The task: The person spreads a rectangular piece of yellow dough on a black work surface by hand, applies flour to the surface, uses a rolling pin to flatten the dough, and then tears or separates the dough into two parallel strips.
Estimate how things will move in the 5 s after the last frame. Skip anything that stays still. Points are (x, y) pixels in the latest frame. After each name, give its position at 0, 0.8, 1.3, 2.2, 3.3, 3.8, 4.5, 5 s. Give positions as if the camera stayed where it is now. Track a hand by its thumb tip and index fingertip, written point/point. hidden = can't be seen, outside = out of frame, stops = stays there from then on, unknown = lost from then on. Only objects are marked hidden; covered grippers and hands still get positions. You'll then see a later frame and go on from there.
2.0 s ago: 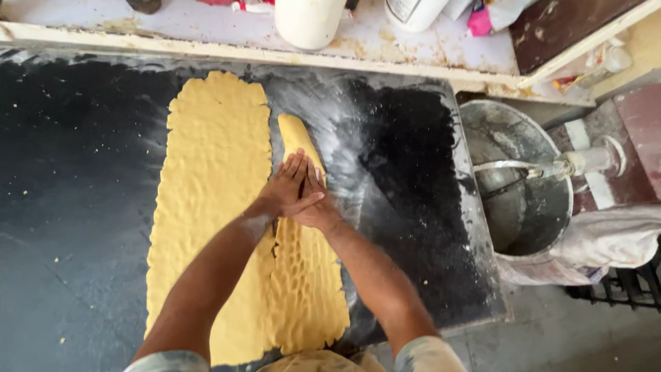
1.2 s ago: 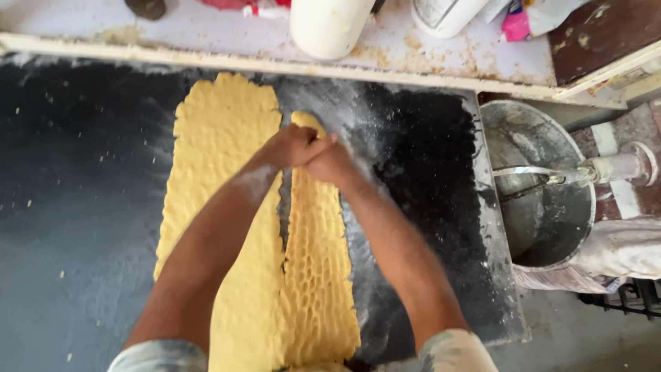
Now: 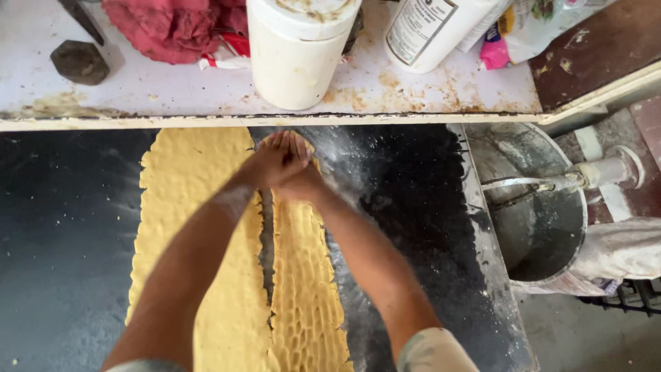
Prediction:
yellow dough sheet: (240, 258) (243, 262) (245, 258) (241, 272) (235, 259) (237, 276) (228, 290) (230, 288)
left hand: (302, 156)/(289, 132) (282, 171)/(281, 150) (280, 190)/(276, 168) (276, 231)/(277, 207) (271, 284)/(270, 254) (273, 312)/(273, 280) (274, 344)/(269, 302) outside/(267, 322)
right hand: (269, 175)/(282, 141) (269, 195)/(283, 170) (266, 233)/(279, 198) (262, 279)/(275, 238) (255, 319)/(269, 279) (251, 342)/(267, 298) outside/(277, 346) outside

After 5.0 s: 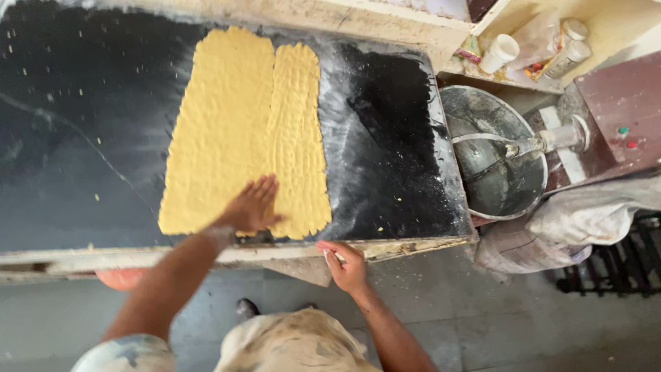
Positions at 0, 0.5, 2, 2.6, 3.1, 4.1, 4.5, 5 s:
yellow dough sheet: (250, 136) (250, 144) (256, 136) (253, 136) (252, 143) (262, 137) (268, 140) (268, 139)
left hand: (282, 215)/(273, 179) (322, 235)/(309, 195) (271, 230)/(278, 207) (244, 216)/(244, 193) (240, 210)/(243, 193) (297, 186)/(296, 180) (334, 227)/(326, 195) (350, 216)/(336, 188)
right hand: (327, 250)/(321, 241) (357, 257)/(352, 243) (285, 229)/(282, 207) (278, 243)/(278, 209) (253, 233)/(263, 198) (296, 225)/(300, 208) (361, 193)/(354, 187) (366, 221)/(363, 212)

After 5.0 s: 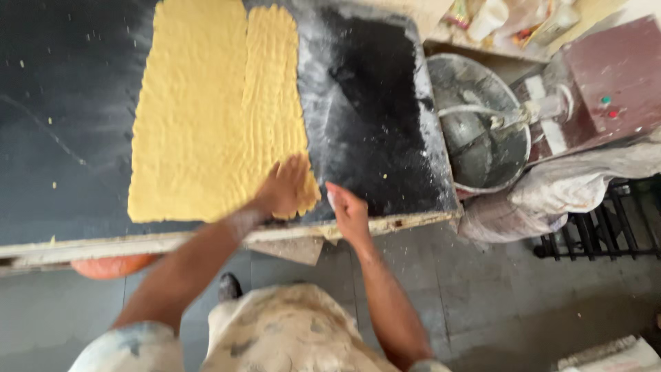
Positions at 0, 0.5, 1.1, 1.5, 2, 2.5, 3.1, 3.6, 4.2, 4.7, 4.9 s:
yellow dough sheet: (220, 112) (216, 104) (216, 100) (212, 96) (221, 108) (225, 124) (219, 121) (220, 112) (227, 121) (229, 114) (226, 121)
left hand: (316, 194)/(302, 164) (298, 202)/(279, 169) (289, 165)/(276, 146) (285, 145)/(273, 142) (289, 143)/(281, 124) (289, 122)/(279, 130) (282, 107)/(270, 111) (287, 88)/(273, 107) (285, 65)/(270, 81) (287, 65)/(274, 75) (283, 61)/(270, 53)
right hand: (332, 198)/(329, 188) (280, 200)/(283, 173) (267, 169)/(275, 149) (266, 162)/(270, 144) (273, 148)/(276, 127) (275, 139)/(280, 125) (266, 123)/(273, 109) (276, 104)/(279, 99) (274, 96)/(275, 90) (263, 92)/(267, 73) (268, 90)/(271, 74)

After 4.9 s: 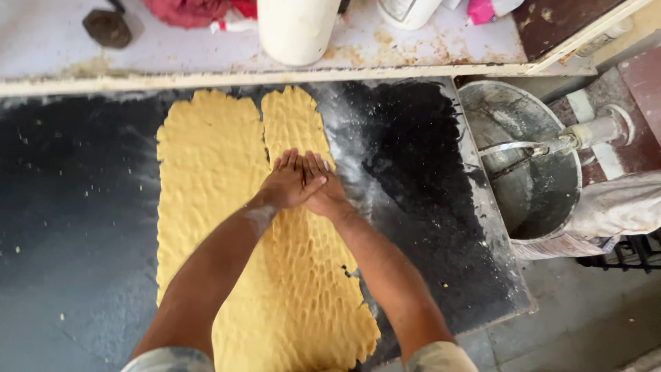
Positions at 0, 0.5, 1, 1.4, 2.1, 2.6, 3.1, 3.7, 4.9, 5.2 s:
yellow dough sheet: (264, 236) (265, 223) (265, 226) (263, 225) (261, 218) (262, 214) (270, 211) (268, 208) (268, 213) (270, 214)
left hand: (327, 170)/(307, 149) (328, 148)/(308, 130) (322, 126)/(301, 127) (316, 118)/(300, 116) (305, 99)/(297, 89) (268, 59)/(266, 60) (274, 78)/(275, 78) (266, 70)/(265, 68) (275, 126)/(276, 111) (282, 149)/(286, 124)
right hand: (304, 180)/(304, 157) (300, 154)/(301, 122) (295, 153)/(296, 121) (289, 137)/(292, 114) (287, 124)/(291, 103) (302, 74)/(308, 61) (281, 123)/(298, 87) (260, 125)/(281, 94) (273, 147)/(287, 116) (273, 171)/(286, 136)

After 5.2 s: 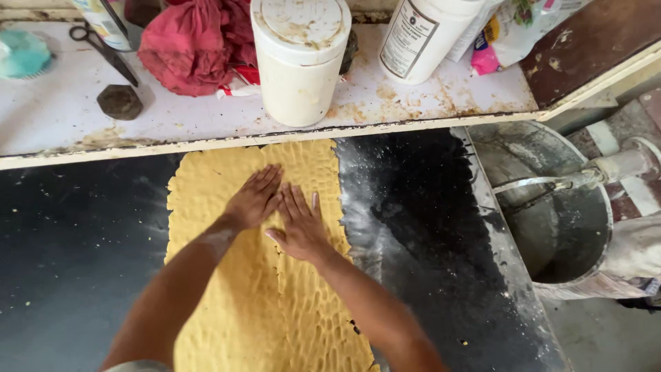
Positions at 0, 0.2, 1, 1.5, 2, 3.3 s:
yellow dough sheet: (266, 263) (264, 275) (266, 306) (264, 315) (264, 306) (262, 316)
left hand: (277, 197)/(281, 173) (279, 204)/(280, 183) (288, 256)/(286, 230) (291, 296)/(285, 264) (298, 330)/(294, 297) outside/(349, 358)
right hand: (267, 221)/(280, 186) (271, 231)/(283, 201) (275, 292)/(284, 255) (279, 333)/(290, 292) outside/(301, 334) outside

